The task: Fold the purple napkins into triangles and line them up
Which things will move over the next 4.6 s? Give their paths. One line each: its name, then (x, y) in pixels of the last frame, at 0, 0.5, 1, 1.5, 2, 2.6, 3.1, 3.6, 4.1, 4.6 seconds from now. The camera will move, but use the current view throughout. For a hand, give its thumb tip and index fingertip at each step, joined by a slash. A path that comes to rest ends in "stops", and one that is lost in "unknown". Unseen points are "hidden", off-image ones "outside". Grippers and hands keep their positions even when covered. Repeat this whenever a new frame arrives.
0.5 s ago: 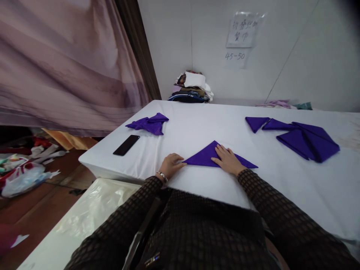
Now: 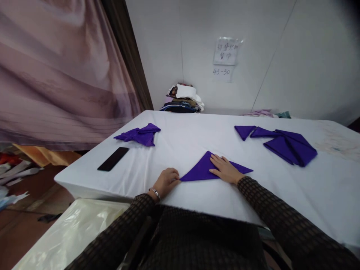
left hand: (180, 181)/(179, 183) (205, 174)/(208, 165) (211, 173)/(209, 159) (205, 167)/(208, 159) (195, 160)/(207, 159) (197, 172)/(205, 168) (200, 170)/(205, 168) (200, 169)/(206, 169) (200, 172)/(206, 169) (205, 170)/(206, 166)
right hand: (209, 171)/(208, 159) (210, 172)/(209, 158) (220, 168)/(218, 156) (207, 187)/(205, 168) (201, 181)/(196, 177) (218, 190)/(208, 184) (205, 207)/(194, 194) (211, 202)/(202, 184) (210, 201)/(205, 186) (203, 179)/(203, 164)

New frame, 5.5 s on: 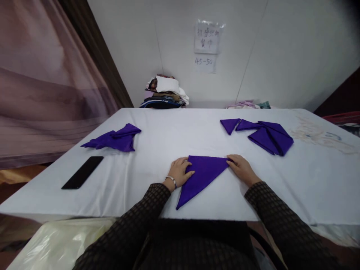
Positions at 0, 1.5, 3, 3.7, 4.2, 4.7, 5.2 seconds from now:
purple napkin folded into a triangle: (200, 172) (198, 157) (196, 160) stops
left hand: (193, 172)/(191, 165) (188, 157)/(187, 149) (163, 175)/(164, 173) (158, 175)/(164, 174) (158, 175)/(165, 174) (154, 178)/(161, 172) (185, 187)/(177, 171)
right hand: (228, 161)/(226, 157) (185, 160)/(186, 149) (186, 162)/(189, 151) unknown

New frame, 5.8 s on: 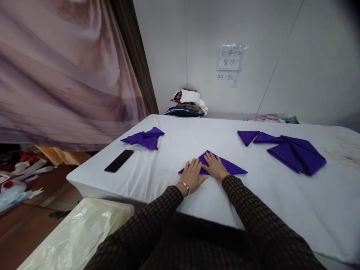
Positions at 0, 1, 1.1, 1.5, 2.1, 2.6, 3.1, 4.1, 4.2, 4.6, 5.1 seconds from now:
left hand: (205, 176)/(200, 164) (211, 171)/(205, 158) (210, 171)/(204, 159) (213, 165)/(210, 154) (213, 163)/(211, 158) (213, 166)/(210, 158) (211, 167)/(212, 157) (181, 175)/(181, 171) (181, 175)/(181, 172) (179, 174)/(181, 173) (182, 172)/(181, 174)
right hand: (201, 164)/(203, 156) (203, 164)/(203, 156) (204, 163)/(203, 156) (204, 165)/(202, 155) (210, 158)/(208, 151) (233, 162)/(233, 156) (204, 162)/(205, 154) stops

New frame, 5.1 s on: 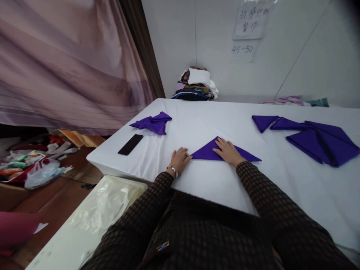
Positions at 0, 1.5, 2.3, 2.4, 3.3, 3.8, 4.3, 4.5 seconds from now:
left hand: (190, 157)/(189, 159) (214, 168)/(211, 154) (194, 166)/(187, 155) (204, 166)/(198, 152) (218, 159)/(213, 147) stops

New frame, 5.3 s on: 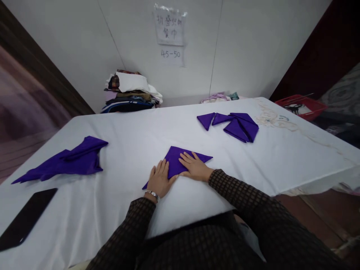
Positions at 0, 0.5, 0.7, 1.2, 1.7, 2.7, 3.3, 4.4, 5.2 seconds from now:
right hand: (180, 174)/(178, 159) (202, 164)/(198, 153) (204, 163)/(202, 150) (169, 166)/(169, 154) (170, 165)/(170, 153) (171, 166)/(169, 154) (173, 170)/(168, 158) (187, 151)/(187, 141) (184, 169)/(181, 155)

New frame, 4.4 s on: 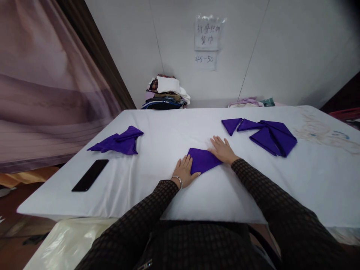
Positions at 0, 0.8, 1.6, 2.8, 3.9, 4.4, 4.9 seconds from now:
left hand: (200, 172)/(193, 158) (200, 173)/(193, 158) (197, 161)/(196, 151) (196, 159)/(195, 151) (189, 167)/(189, 159) (189, 167)/(189, 159) (184, 163)/(186, 156)
right hand: (207, 151)/(208, 141) (202, 167)/(201, 153) (199, 168)/(198, 155) (216, 169)/(213, 157) (207, 152)/(210, 144) (200, 166)/(201, 153) (192, 189)/(190, 172)

